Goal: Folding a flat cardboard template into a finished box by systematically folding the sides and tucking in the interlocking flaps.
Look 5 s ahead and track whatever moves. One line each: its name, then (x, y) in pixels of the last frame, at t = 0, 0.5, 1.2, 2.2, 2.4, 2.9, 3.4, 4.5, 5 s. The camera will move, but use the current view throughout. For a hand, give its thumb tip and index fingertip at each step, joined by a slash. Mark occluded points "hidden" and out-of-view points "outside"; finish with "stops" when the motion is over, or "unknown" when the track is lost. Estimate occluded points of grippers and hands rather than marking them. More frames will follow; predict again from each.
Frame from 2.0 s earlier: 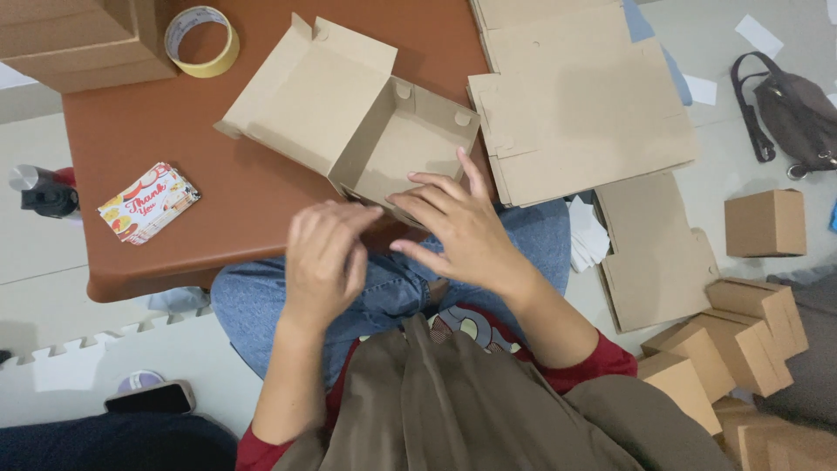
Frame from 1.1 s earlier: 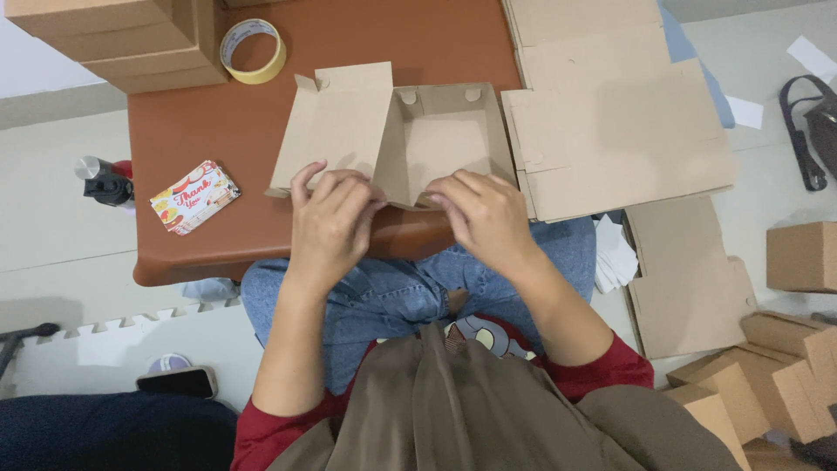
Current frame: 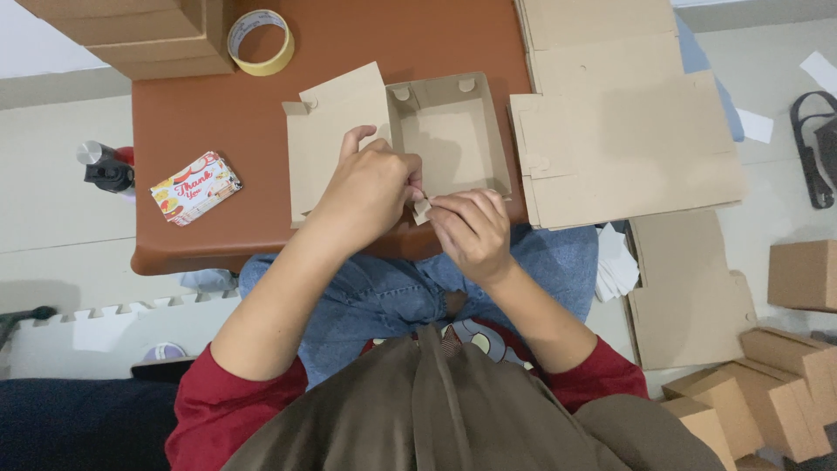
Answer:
brown cardboard box with hinged lid: (395, 144) (394, 140) (393, 140) (381, 144) (383, 140) (375, 150) (381, 157) (370, 163) (375, 161)
left hand: (415, 194)/(407, 197) (416, 192)/(407, 193) (422, 194)/(413, 192) (406, 203)/(405, 193) (404, 200)/(403, 194) (402, 196)/(400, 195) (296, 239)/(300, 233) (344, 251)/(331, 250) (345, 247)/(336, 247)
right hand: (429, 206)/(431, 213) (426, 204)/(431, 214) (428, 206)/(428, 220) (434, 175)/(427, 189) (424, 189)/(421, 198) (429, 205)/(424, 208) (445, 198)/(442, 201) (361, 245)/(361, 252) (362, 246)/(358, 252)

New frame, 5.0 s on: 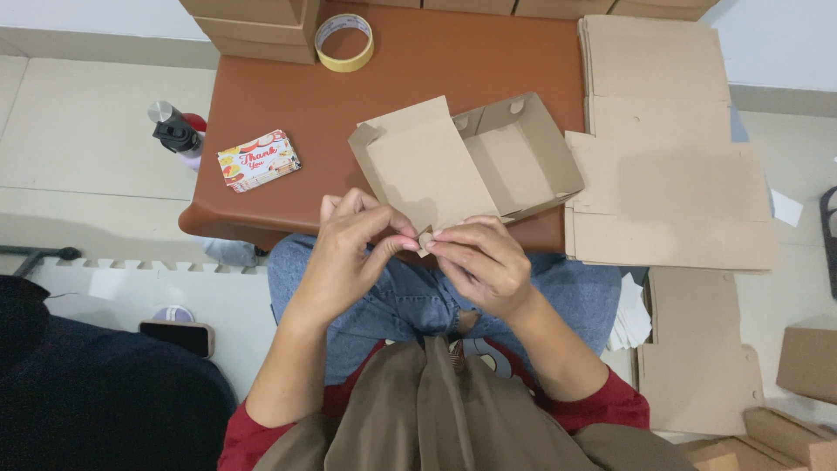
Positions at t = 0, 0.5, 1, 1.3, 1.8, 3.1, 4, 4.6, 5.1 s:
brown cardboard box with hinged lid: (466, 167) (466, 166) (468, 161) (469, 161) (471, 158) (465, 162) (470, 157) (465, 174) (509, 158)
left hand: (420, 242)/(412, 241) (421, 239)/(417, 240) (423, 232)/(414, 238) (424, 233)/(413, 243) (418, 234)/(420, 247) (421, 244)/(419, 240) (440, 252)/(430, 250) (459, 278)/(443, 226) (483, 241)/(482, 231)
right hand: (435, 244)/(431, 249) (433, 246)/(429, 252) (432, 247)/(431, 254) (431, 246)/(430, 253) (433, 243)/(433, 250) (433, 253)/(431, 254) (451, 234)/(449, 242) (475, 261)/(471, 272) (629, 183)/(598, 184)

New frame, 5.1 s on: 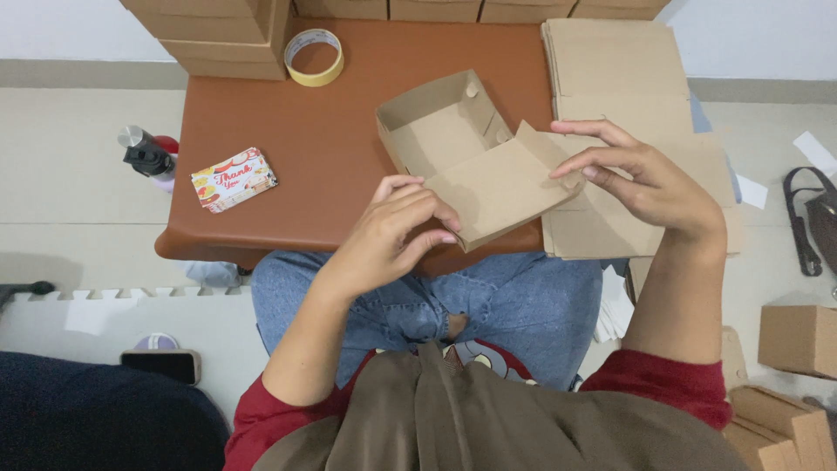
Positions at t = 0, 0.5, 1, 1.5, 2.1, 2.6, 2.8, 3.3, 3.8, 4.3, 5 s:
brown cardboard box with hinged lid: (473, 160) (480, 154) (476, 162) (475, 160) (467, 155) (466, 150) (464, 148) (455, 146) (462, 122) (452, 123) (452, 123)
left hand: (453, 241)/(451, 231) (479, 241)/(476, 242) (476, 257)/(476, 263) (483, 254)/(483, 262) (494, 250)/(487, 261) (497, 238)/(503, 217) (497, 231)/(505, 215) (511, 213)/(512, 196) (437, 234)/(446, 223) (258, 197)/(243, 171) (241, 221)/(227, 184)
right hand: (589, 176)/(560, 179) (507, 236)/(502, 225) (501, 249)/(492, 240) (508, 245)/(496, 239) (512, 251)/(496, 245) (521, 220)/(510, 220) (522, 215)/(508, 219) (528, 212)/(527, 206) (565, 60)/(568, 71) (331, 213)/(308, 198) (273, 181)/(270, 188)

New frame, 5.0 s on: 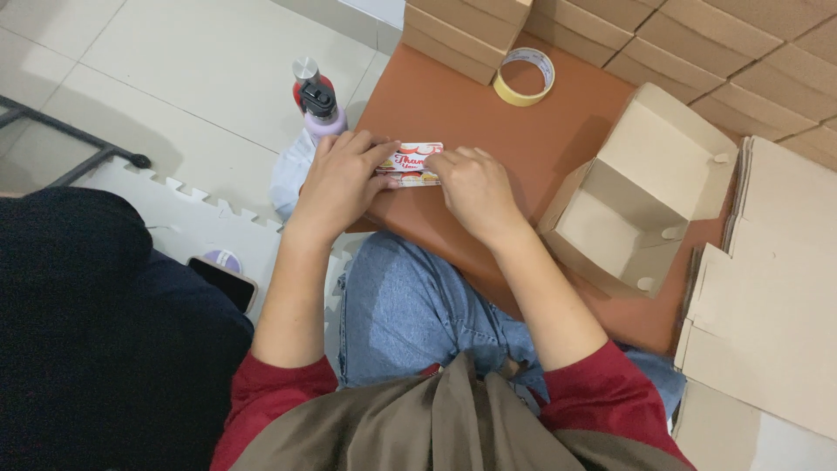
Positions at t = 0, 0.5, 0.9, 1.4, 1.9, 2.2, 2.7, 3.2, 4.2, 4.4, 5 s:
brown cardboard box with hinged lid: (641, 190) (641, 190) (641, 190) (641, 190) (635, 177) (609, 215) (603, 215) (594, 208) outside outside hidden
single Thank You card: (411, 162) (556, 206) (598, 222) (604, 222) (604, 222) hidden hidden hidden hidden hidden hidden
left hand: (392, 188)/(396, 150) (507, 203)/(526, 203) (575, 196)/(571, 206) (623, 135)/(602, 128) (580, 140)/(573, 127) (554, 174)/(599, 142) (522, 236)/(561, 210) (529, 238)/(547, 207) outside outside outside
right hand: (440, 164)/(432, 169) (579, 239)/(575, 228) (622, 228)/(618, 242) (723, 178)/(740, 189) (698, 205)/(696, 180) (676, 252)/(675, 212) (636, 275)/(645, 245) (613, 269)/(635, 242) outside outside (570, 264)/(587, 229)

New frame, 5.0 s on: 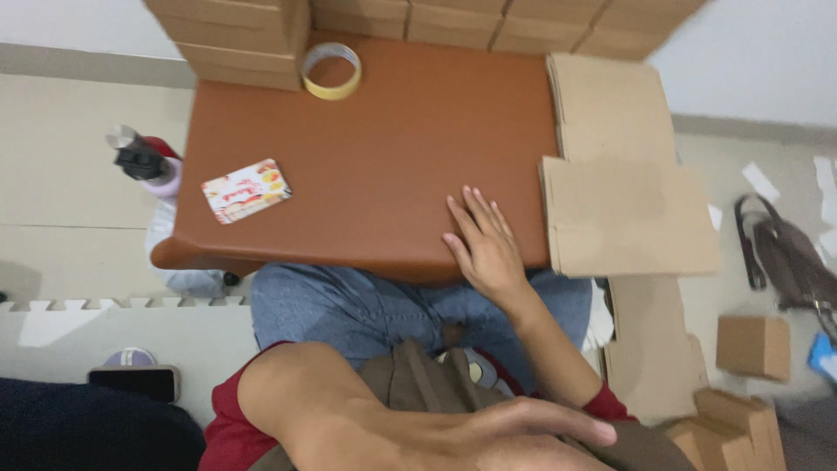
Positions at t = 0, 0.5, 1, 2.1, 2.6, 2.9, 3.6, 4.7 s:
flat cardboard box template: (621, 181) (621, 181) (613, 187) (623, 165) (653, 155) (635, 153) (415, 154) (399, 145)
left hand: outside/(555, 470) (565, 469)/(587, 442) (565, 266)/(577, 220) (600, 205)/(618, 207) (627, 180)/(657, 163) (576, 165)/(614, 158) (339, 229)/(338, 232) (309, 196)/(328, 157)
right hand: (446, 237)/(449, 200) (467, 260)/(468, 231) (624, 271)/(628, 234) (700, 234)/(680, 217) (754, 196)/(747, 186) (740, 210)/(728, 198) (487, 224)/(488, 208) (316, 248)/(315, 201)

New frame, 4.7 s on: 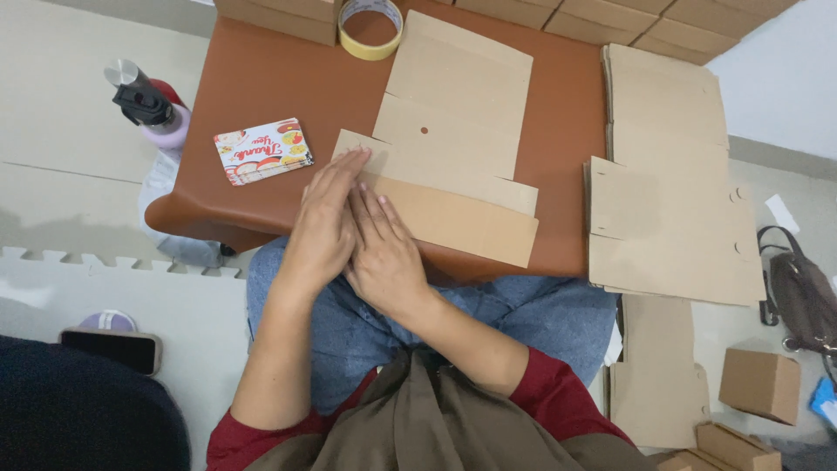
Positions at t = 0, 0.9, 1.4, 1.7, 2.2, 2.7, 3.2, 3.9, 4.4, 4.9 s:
flat cardboard box template: (445, 147) (448, 151) (464, 186) (471, 165) (486, 156) (480, 162) (479, 161) (467, 162) stops
left hand: (341, 195)/(369, 154) (398, 257)/(382, 176) (378, 174)/(303, 101) (447, 227)/(414, 175) (435, 183)/(426, 148) (424, 92)/(413, 63) (442, 246)/(426, 198) (459, 187)/(459, 144) (466, 193)/(461, 145) (465, 194)/(459, 145)
right hand: (337, 251)/(344, 199) (499, 256)/(491, 232) (559, 242)/(551, 227) (521, 233)/(525, 208) (505, 236)/(504, 212) (502, 239)/(501, 214) (501, 238)/(499, 212) (527, 215)/(550, 181) (506, 159)/(517, 135) (503, 214)/(516, 177)

